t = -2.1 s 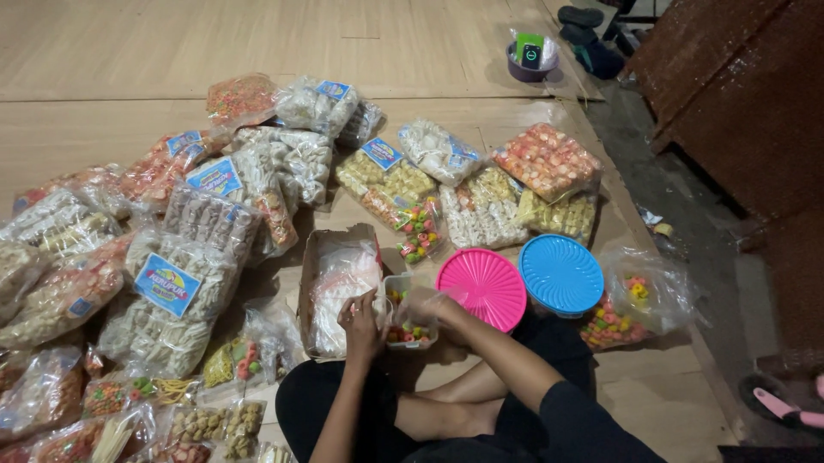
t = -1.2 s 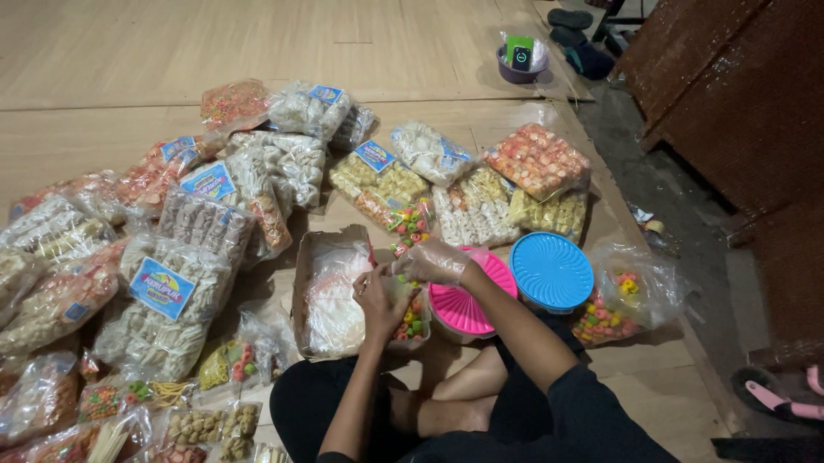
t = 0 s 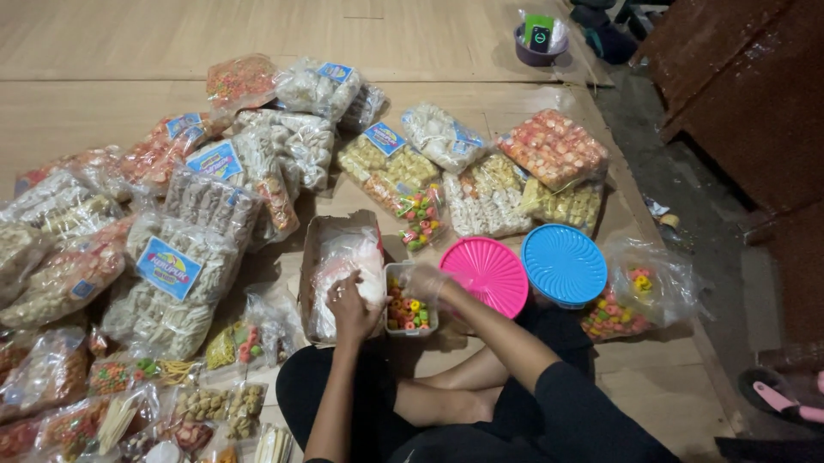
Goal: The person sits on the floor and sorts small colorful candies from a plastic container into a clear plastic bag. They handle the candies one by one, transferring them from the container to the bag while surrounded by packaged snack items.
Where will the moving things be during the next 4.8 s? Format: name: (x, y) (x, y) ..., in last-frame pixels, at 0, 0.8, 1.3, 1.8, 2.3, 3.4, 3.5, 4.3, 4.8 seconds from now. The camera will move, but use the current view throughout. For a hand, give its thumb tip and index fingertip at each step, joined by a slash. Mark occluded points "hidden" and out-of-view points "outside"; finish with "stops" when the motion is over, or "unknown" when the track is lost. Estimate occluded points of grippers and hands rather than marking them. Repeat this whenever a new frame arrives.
small clear plastic bag of colorful candies: (367, 293) (378, 300) (376, 296) (408, 279) (413, 277) (373, 291) (377, 293) (379, 301) (378, 300)
left hand: (389, 301)/(358, 272) (398, 310)/(374, 278) (395, 311)/(371, 276) (417, 301)/(395, 265) (441, 285)/(411, 253) (388, 301)/(367, 271) (387, 306)/(372, 277) (392, 308)/(375, 282) (394, 306)/(373, 281)
right hand: (403, 300)/(403, 296) (395, 312)/(401, 309) (396, 312)/(397, 309) (398, 268)/(401, 247) (403, 263)/(404, 238) (400, 316)/(394, 308) (404, 325)/(396, 321) (400, 326)/(400, 321) (402, 328)/(402, 320)

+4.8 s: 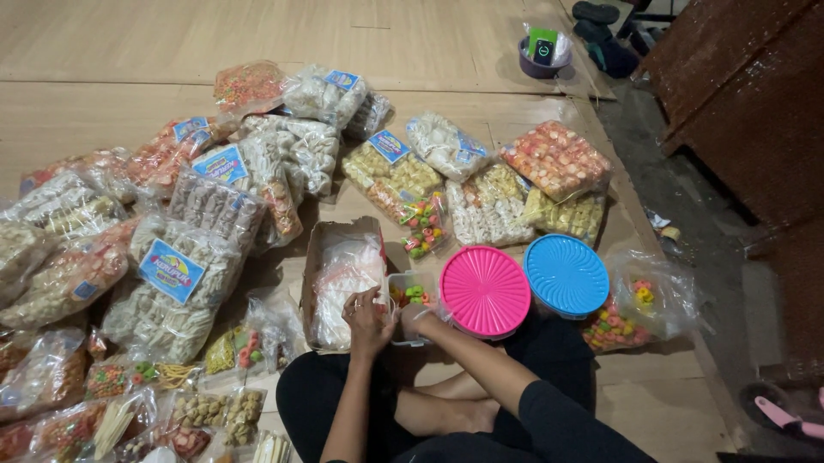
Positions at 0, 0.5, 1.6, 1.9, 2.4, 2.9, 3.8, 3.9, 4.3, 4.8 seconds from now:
small clear plastic bag of colorful candies: (384, 306) (383, 305) (415, 282) (424, 279) (421, 274) (415, 282) stops
left hand: (399, 312)/(379, 287) (397, 311)/(379, 287) (439, 286)/(407, 259) (456, 290)/(422, 259) (433, 283)/(403, 250) (433, 302)/(417, 262) (441, 301)/(420, 277) (439, 297)/(417, 271) (436, 293)/(421, 280) (438, 293)/(420, 278)
right hand: (405, 334)/(406, 327) (405, 339)/(408, 330) (418, 270)/(412, 269) (415, 268)/(416, 260) (415, 293)/(423, 277) (426, 271)/(423, 271) (409, 291)/(401, 274) (410, 283)/(404, 273) (424, 273)/(410, 264) (426, 261)/(413, 256)

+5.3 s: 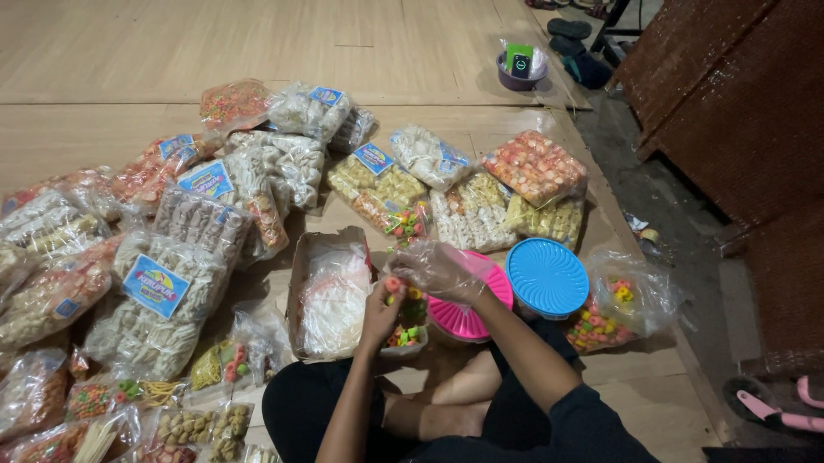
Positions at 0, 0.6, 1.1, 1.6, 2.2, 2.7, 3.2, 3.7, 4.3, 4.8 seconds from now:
small clear plastic bag of colorful candies: (403, 292) (399, 290) (391, 286) (399, 291) (390, 289) (401, 302) (399, 303) (386, 303) stops
left hand: (407, 285)/(403, 283) (389, 280)/(396, 279) (383, 276)/(385, 278) (389, 281)/(389, 281) (404, 296)/(391, 275) (418, 313)/(409, 314) (412, 314)/(404, 313) (394, 308)/(386, 294) (409, 314)/(399, 305) (384, 294)/(381, 289)
right hand: (412, 260)/(399, 255) (404, 272)/(399, 273) (409, 261)/(406, 260) (404, 273)/(412, 273) (402, 277)/(407, 271) (413, 288)/(406, 283) (424, 314)/(418, 302) (410, 281)/(396, 275) (405, 310)/(405, 294) (417, 282)/(410, 274)

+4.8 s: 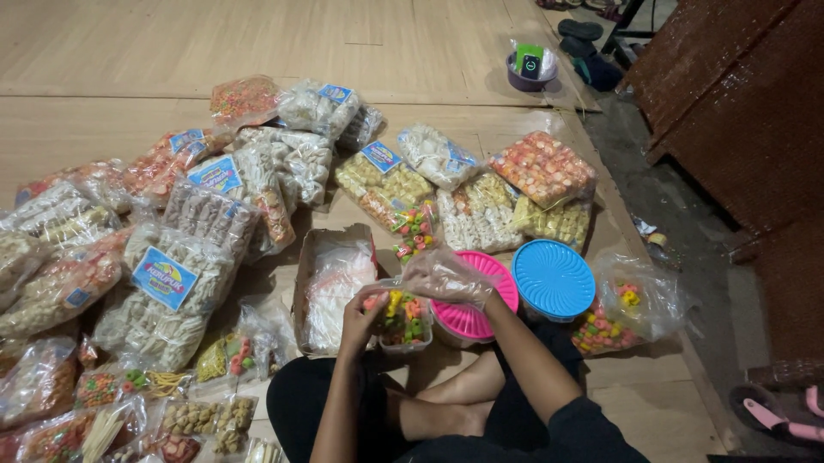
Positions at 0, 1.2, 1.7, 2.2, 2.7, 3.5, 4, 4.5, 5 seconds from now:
small clear plastic bag of colorful candies: (395, 301) (398, 299) (404, 298) (404, 298) (405, 301) (422, 272) (413, 254) stops
left hand: (390, 294)/(387, 289) (385, 286)/(383, 286) (383, 288)/(381, 287) (387, 287)/(387, 286) (386, 285)/(387, 283) (395, 295)/(383, 283) (394, 304)/(380, 290) (353, 314)/(332, 301) (337, 316)/(304, 301)
right hand: (423, 283)/(417, 274) (406, 286)/(411, 284) (415, 271)/(410, 272) (424, 263)/(412, 267) (406, 279)/(409, 278) (442, 266)/(441, 258) (455, 244)/(453, 227) (419, 310)/(406, 317) (394, 329)/(389, 325)

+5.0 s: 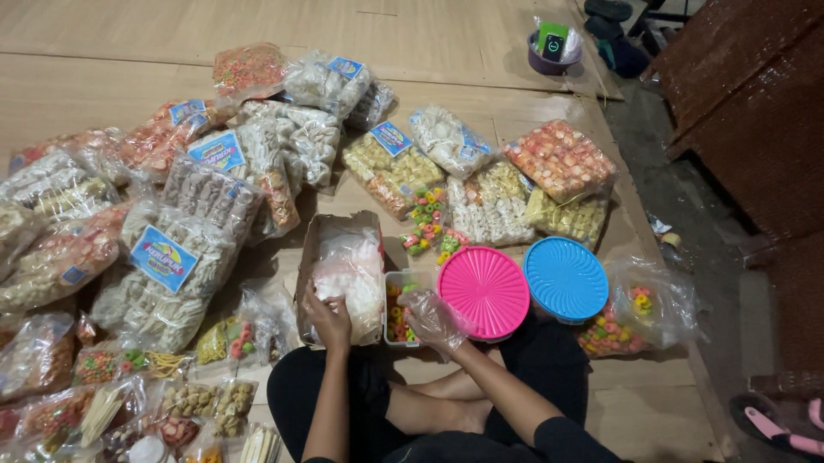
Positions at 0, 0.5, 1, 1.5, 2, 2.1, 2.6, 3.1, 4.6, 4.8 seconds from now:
small empty clear plastic bag: (332, 283) (377, 289) (404, 293) (414, 296) (412, 298) (413, 298) (410, 297) (413, 298) (390, 289) (387, 285)
left hand: (342, 298)/(309, 282) (358, 290)/(363, 282) (377, 289)/(381, 273) (428, 322)/(404, 264) (432, 318)/(399, 264) (431, 317)/(397, 264) (435, 323)/(408, 270) (437, 328)/(413, 271) (407, 303)/(358, 264) (396, 290)/(350, 261)
right hand: (400, 316)/(395, 310) (418, 286)/(419, 268) (422, 295)/(424, 289) (418, 296)/(420, 290) (418, 296)/(415, 292) (419, 297)/(415, 293) (412, 302)/(413, 294) (408, 299)/(407, 289) (418, 284)/(416, 272) (406, 296)/(402, 296)

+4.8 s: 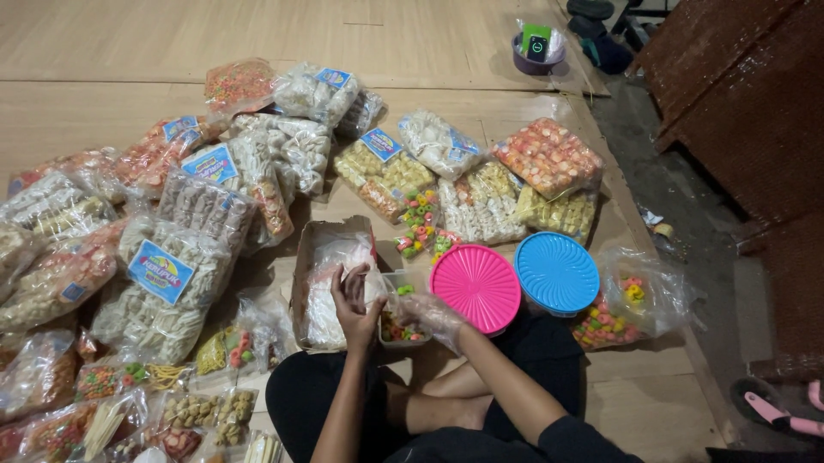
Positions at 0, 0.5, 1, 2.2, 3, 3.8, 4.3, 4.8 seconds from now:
small empty clear plastic bag: (379, 289) (375, 296) (399, 294) (371, 304) stops
left hand: (388, 293)/(340, 267) (366, 288)/(323, 270) (407, 310)/(387, 276) (384, 315)/(366, 284) (392, 320)/(373, 287) (393, 318)/(373, 288) (393, 320)/(373, 290) (384, 320)/(368, 284)
right hand: (399, 299)/(396, 299) (400, 321)/(393, 306) (393, 296)/(395, 284) (384, 313)/(388, 300) (403, 306)/(403, 302) (404, 322)/(401, 313) (408, 325)/(405, 313) (387, 319)/(402, 315)

